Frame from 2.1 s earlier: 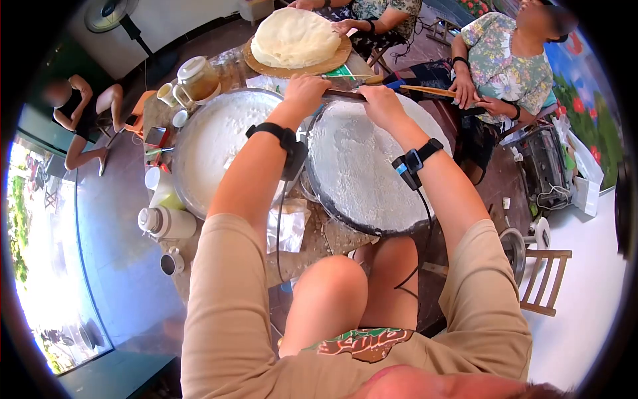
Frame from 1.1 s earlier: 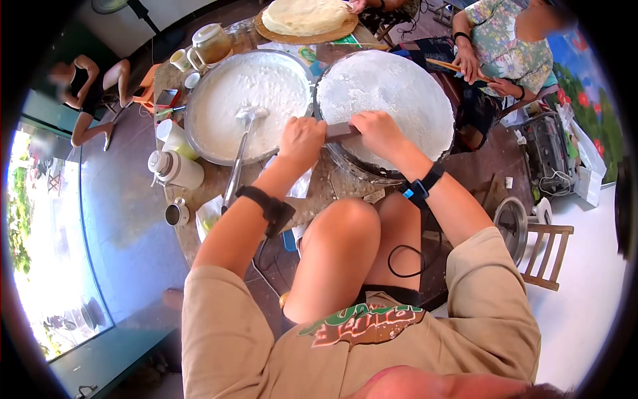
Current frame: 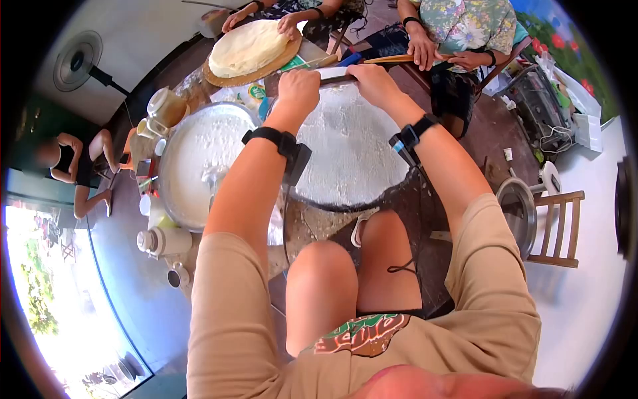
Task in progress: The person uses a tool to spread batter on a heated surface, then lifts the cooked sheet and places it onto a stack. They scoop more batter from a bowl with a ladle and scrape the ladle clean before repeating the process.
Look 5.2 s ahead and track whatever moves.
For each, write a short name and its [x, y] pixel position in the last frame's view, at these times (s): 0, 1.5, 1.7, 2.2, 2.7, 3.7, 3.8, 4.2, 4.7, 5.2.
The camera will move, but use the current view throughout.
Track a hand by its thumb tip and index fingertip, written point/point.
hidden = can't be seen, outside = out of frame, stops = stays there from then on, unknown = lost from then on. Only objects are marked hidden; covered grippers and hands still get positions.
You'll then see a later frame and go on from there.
dark brown wooden batter spreader: [335, 79] [345, 206] [345, 218] [319, 107] [303, 88] [311, 175] [308, 152] [315, 103] [362, 72] [346, 122]
left hand: [307, 89]/[312, 86] [319, 205]/[322, 203] [319, 219]/[323, 218] [285, 109]/[297, 108] [277, 94]/[284, 94] [294, 181]/[296, 163] [295, 159]/[298, 137] [294, 96]/[304, 66] [268, 305]/[278, 300] [294, 352]/[333, 340]
right hand: [358, 78]/[350, 76] [371, 209]/[370, 207] [373, 222]/[372, 222] [348, 111]/[341, 110] [324, 86]/[317, 85] [325, 185]/[329, 171] [318, 164]/[325, 146] [315, 109]/[333, 94] [370, 86]/[368, 73] [372, 133]/[348, 118]

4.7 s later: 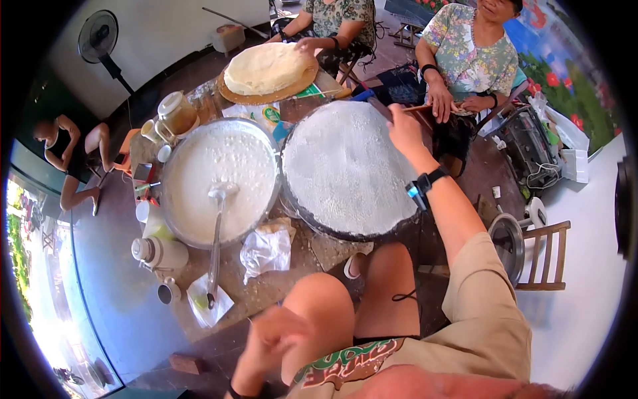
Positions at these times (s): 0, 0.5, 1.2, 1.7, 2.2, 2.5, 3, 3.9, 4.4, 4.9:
dark brown wooden batter spreader: [384, 110] [368, 156] [361, 228] [328, 175] [339, 189] [330, 185] [331, 164] [387, 139] [331, 174] [351, 214]
left hand: [299, 328]/[305, 323] [340, 372]/[371, 358] [293, 319]/[319, 304] [285, 324]/[313, 309] [283, 327]/[309, 313] [307, 326]/[330, 312] [294, 328]/[314, 312] [293, 332]/[311, 313] [287, 333]/[309, 315] [281, 333]/[301, 313]
right hand: [389, 123]/[389, 111] [390, 168]/[371, 152] [373, 237]/[373, 222] [330, 181]/[347, 163] [341, 193]/[354, 176] [331, 190]/[349, 171] [328, 173]/[349, 157] [384, 148]/[395, 134] [352, 179]/[330, 170] [369, 221]/[351, 213]

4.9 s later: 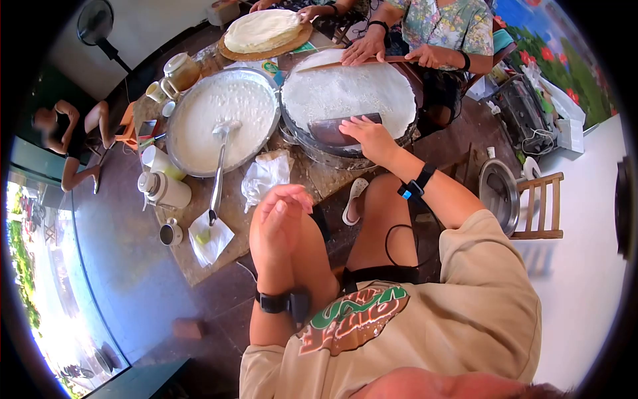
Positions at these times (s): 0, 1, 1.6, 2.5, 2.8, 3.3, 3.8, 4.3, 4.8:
dark brown wooden batter spreader: [344, 130] [399, 123] [371, 119] [344, 135] [357, 144] [401, 127] [376, 149] [332, 140] [344, 151]
left hand: [278, 204]/[298, 187] [298, 198]/[315, 183] [291, 202]/[309, 186] [273, 207]/[292, 191] [274, 212]/[295, 192] [278, 209]/[296, 191] [284, 204]/[302, 187] [273, 208]/[292, 192] [262, 213]/[281, 196]
right hand: [361, 136]/[344, 128] [412, 136]/[400, 120] [396, 127]/[378, 113] [364, 144]/[339, 134] [378, 156]/[355, 145] [427, 144]/[413, 128] [393, 159]/[380, 147] [337, 148]/[326, 135] [350, 164]/[338, 151]

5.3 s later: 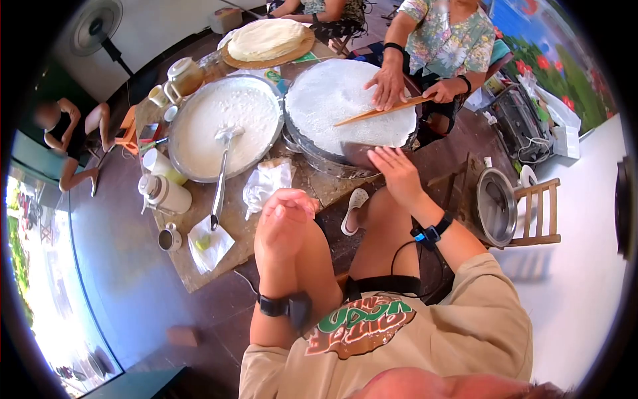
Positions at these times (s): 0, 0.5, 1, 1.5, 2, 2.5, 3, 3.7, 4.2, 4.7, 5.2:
dark brown wooden batter spreader: [373, 156] [409, 204] [396, 216] [393, 222] [387, 213] stops
left hand: [279, 211]/[297, 194] [286, 205]/[305, 189] [276, 275]/[300, 269] [259, 262]/[290, 237] [264, 267]/[295, 238] [265, 267]/[296, 238] [263, 272]/[295, 238] [266, 267]/[295, 241] [266, 270]/[295, 241] stops
right hand: [386, 169]/[373, 155] [418, 204]/[411, 194] [405, 215]/[392, 210] [395, 210]/[385, 208] stops

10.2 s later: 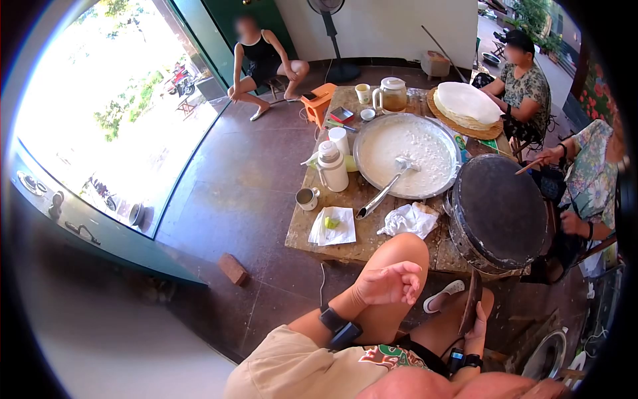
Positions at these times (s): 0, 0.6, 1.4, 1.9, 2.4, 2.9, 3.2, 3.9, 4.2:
left hand: [383, 271]/[418, 270] [388, 289]/[382, 295] [391, 279]/[381, 287] [391, 277]/[381, 285] stops

